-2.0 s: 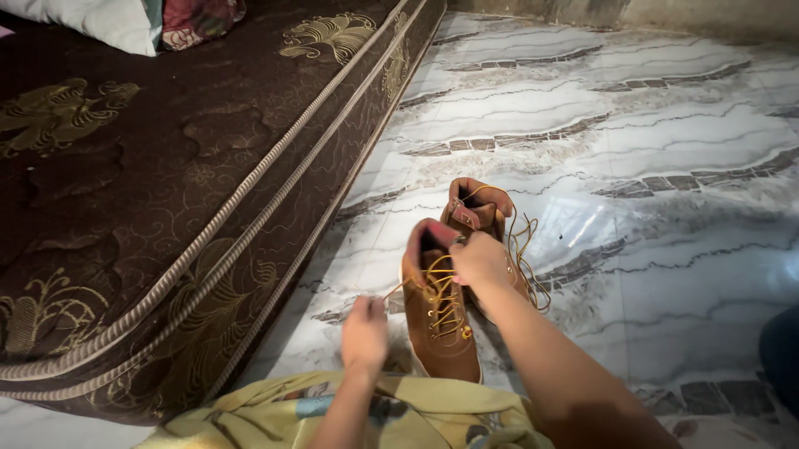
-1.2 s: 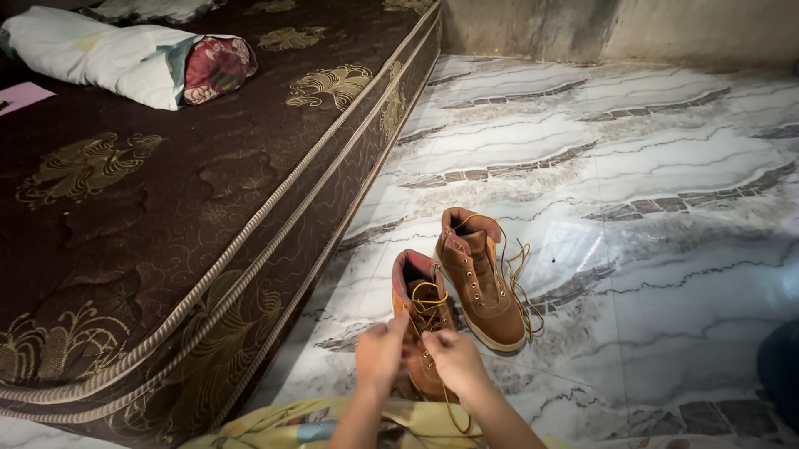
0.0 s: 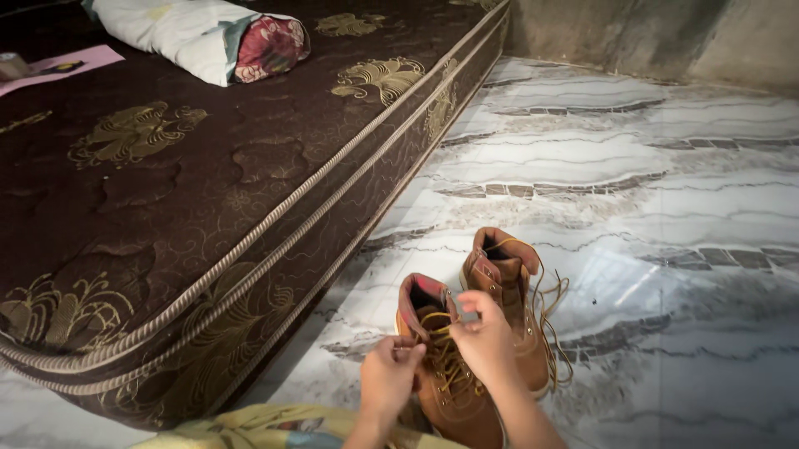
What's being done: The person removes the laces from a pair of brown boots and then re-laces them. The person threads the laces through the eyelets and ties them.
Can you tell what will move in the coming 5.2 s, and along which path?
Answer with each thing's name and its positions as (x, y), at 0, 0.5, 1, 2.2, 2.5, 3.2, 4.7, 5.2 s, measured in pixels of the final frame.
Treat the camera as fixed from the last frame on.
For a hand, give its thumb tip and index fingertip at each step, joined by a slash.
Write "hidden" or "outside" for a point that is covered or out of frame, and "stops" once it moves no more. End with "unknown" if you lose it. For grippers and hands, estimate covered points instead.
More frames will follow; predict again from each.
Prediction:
yellow bootlace: (444, 349) (444, 342) (445, 351) (452, 355) (451, 360) (442, 367) (438, 348) (447, 355)
left hand: (418, 343)/(411, 344) (409, 346)/(408, 340) (398, 337)/(398, 323) (441, 325)/(435, 324) (412, 343)/(403, 335) (394, 376)/(391, 375) (425, 282)/(431, 278) (430, 300)/(427, 295)
right hand: (453, 327)/(461, 304) (438, 349)/(441, 311) (456, 340)/(462, 313) (458, 332)/(464, 311) (443, 330)/(442, 319) (443, 332)/(450, 328) (497, 440)/(481, 440) (494, 441)/(490, 442)

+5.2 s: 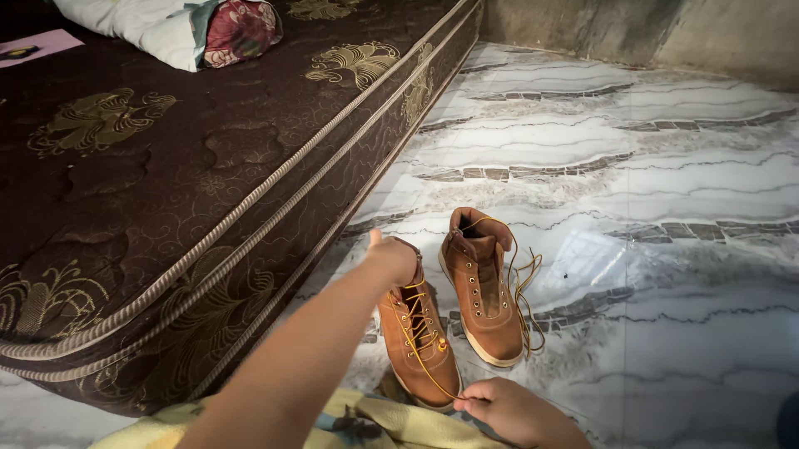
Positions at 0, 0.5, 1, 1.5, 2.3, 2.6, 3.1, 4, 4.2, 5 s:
brown boot with pink collar lining: (415, 331) (414, 337) (396, 278) (408, 269) (405, 266) (414, 261) (409, 270) stops
brown boot with tan collar: (483, 288) (483, 288) (483, 288) (483, 288) (483, 288) (484, 274) (481, 284) (473, 339) (478, 327) (472, 348)
yellow bootlace: (419, 331) (417, 336) (414, 260) stops
yellow bootlace: (526, 294) (526, 294) (526, 294) (526, 294) (526, 294) (526, 294) (526, 294) (524, 302) (525, 287) (480, 358)
left hand: (405, 281)/(403, 277) (403, 316)/(411, 295) (384, 249)/(382, 222) (393, 309)/(391, 306) (403, 338)/(399, 294) (420, 330)/(423, 297) (445, 329)/(456, 298) (465, 389)/(468, 359) (468, 381)/(470, 353) (473, 407)/(467, 403)
right hand: (464, 408)/(461, 411) (453, 410)/(454, 414) (427, 331)/(422, 329) (413, 335)/(420, 298) (430, 346)/(434, 298) (460, 331)/(467, 289) (473, 347)/(478, 316) (517, 362)/(514, 340) (522, 336)/(519, 315) (494, 375)/(469, 403)

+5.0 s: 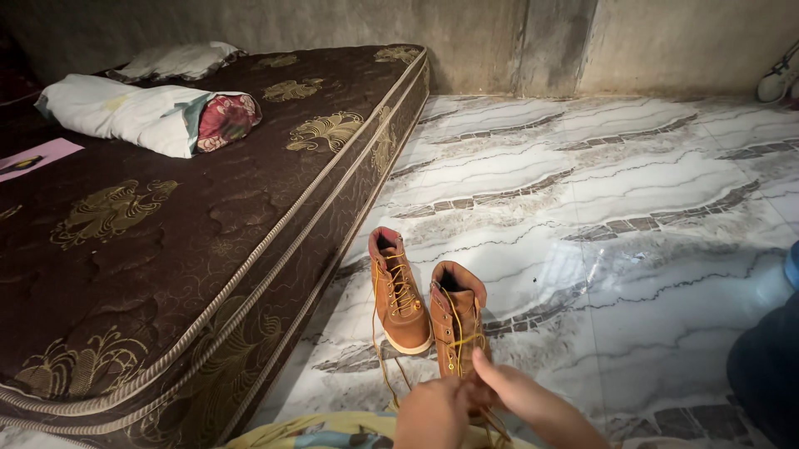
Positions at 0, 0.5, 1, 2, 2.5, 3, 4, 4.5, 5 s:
brown boot with tan collar: (458, 331) (458, 331) (458, 331) (458, 331) (458, 331) (458, 331) (467, 297) (457, 292) (459, 305)
yellow bootlace: (464, 349) (471, 275) (496, 202) (448, 132) (377, 152) (360, 266) (399, 321) (432, 323) (425, 334)
left hand: (465, 391)/(461, 391) (414, 245)/(415, 274) (507, 130)/(486, 166) (418, 169)/(441, 186) (353, 169)/(377, 193) (256, 241)/(267, 245) (407, 362)/(413, 338) (458, 330)/(452, 320) (427, 333)/(412, 319)
right hand: (477, 361)/(462, 390) (496, 284)/(491, 300) (496, 209)/(453, 231) outside (446, 135)/(489, 71) (483, 274)/(476, 283) (458, 374)/(458, 332) (454, 340)/(447, 336) (450, 335)/(462, 318)

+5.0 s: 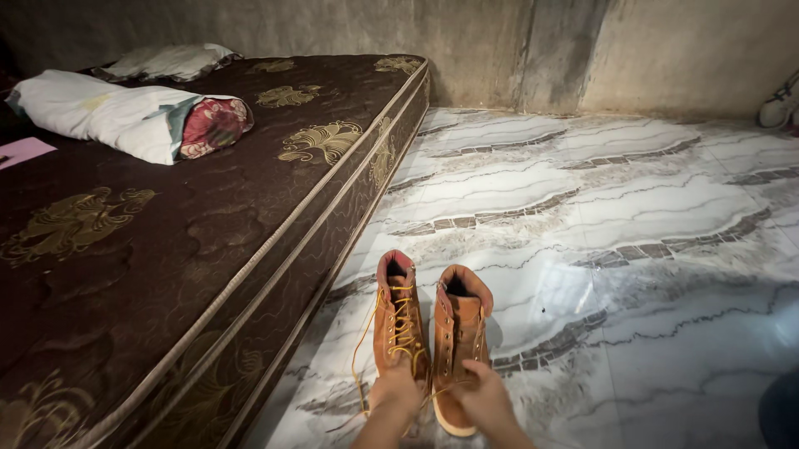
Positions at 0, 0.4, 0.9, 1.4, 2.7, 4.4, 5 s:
brown boot with tan collar: (461, 347) (459, 337) (459, 348) (483, 344) (486, 354) stops
yellow bootlace: (422, 380) (414, 372) (407, 370) (409, 366) (509, 270) (484, 283) (469, 327)
left hand: (425, 383)/(408, 364) (421, 396)/(408, 365) (415, 392)/(404, 362) (414, 387)/(409, 360) (473, 249)/(460, 271) (369, 130)/(352, 109) outside/(477, 417)
right hand: (450, 383)/(463, 361) (444, 381)/(450, 340) (444, 399)/(454, 376) (460, 388)/(472, 372) (568, 304)/(553, 287) (557, 345)/(547, 358) (525, 364)/(516, 362)

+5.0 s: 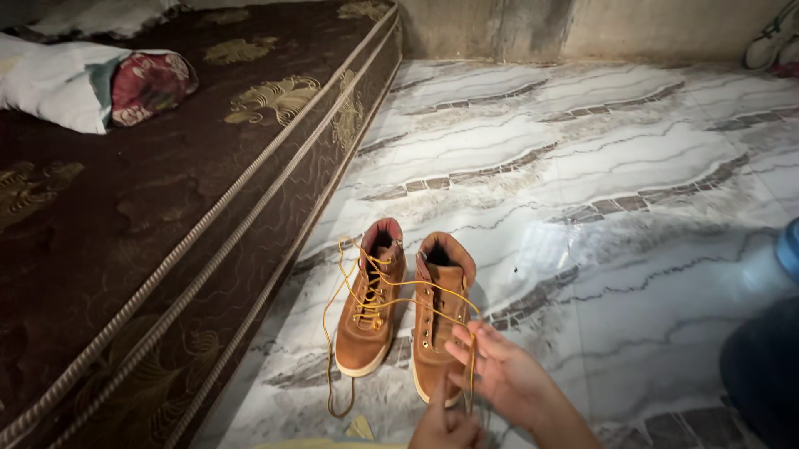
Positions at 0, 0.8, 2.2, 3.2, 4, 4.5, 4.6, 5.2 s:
yellow bootlace: (431, 297) (411, 308) (423, 263) (435, 324) (428, 288) (448, 269) (455, 272) (429, 189)
left hand: (469, 426)/(442, 384) (382, 334)/(388, 327) (447, 315)/(455, 320) (446, 359)/(444, 363) (430, 292)/(437, 297) (439, 189)/(437, 216) (459, 137)/(459, 160) (397, 240)/(407, 236)
right hand: (482, 335)/(473, 332) (467, 352)/(449, 349) (466, 137)/(461, 142) (422, 309)/(421, 317) (460, 328)/(445, 329) (491, 308)/(491, 299) (501, 301)/(497, 293) (516, 59)/(505, 58)

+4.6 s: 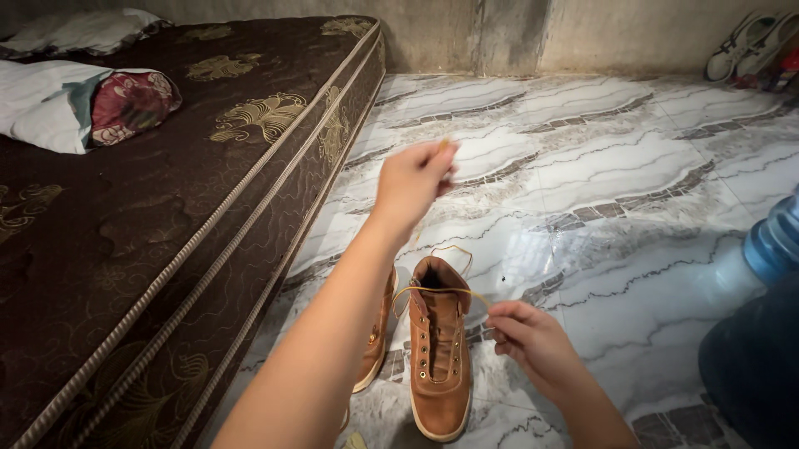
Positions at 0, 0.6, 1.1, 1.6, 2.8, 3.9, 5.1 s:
brown boot with tan collar: (438, 349) (438, 349) (438, 349) (431, 340) (411, 341) (404, 337) (417, 343)
yellow bootlace: (447, 289) (420, 207) (394, 290) (404, 304) (439, 298) (455, 301) (455, 310)
left hand: (449, 157)/(449, 180) (389, 257)/(399, 253) (413, 350)/(410, 337) (429, 359)/(415, 368) (416, 357)/(419, 371) (416, 363)/(419, 357) (423, 394)/(416, 372)
right hand: (494, 317)/(489, 309) (502, 84)/(491, 82) (442, 347)/(427, 331) (451, 369)/(444, 368) (441, 369)/(439, 366) (436, 369)/(433, 367) (432, 374)/(431, 368)

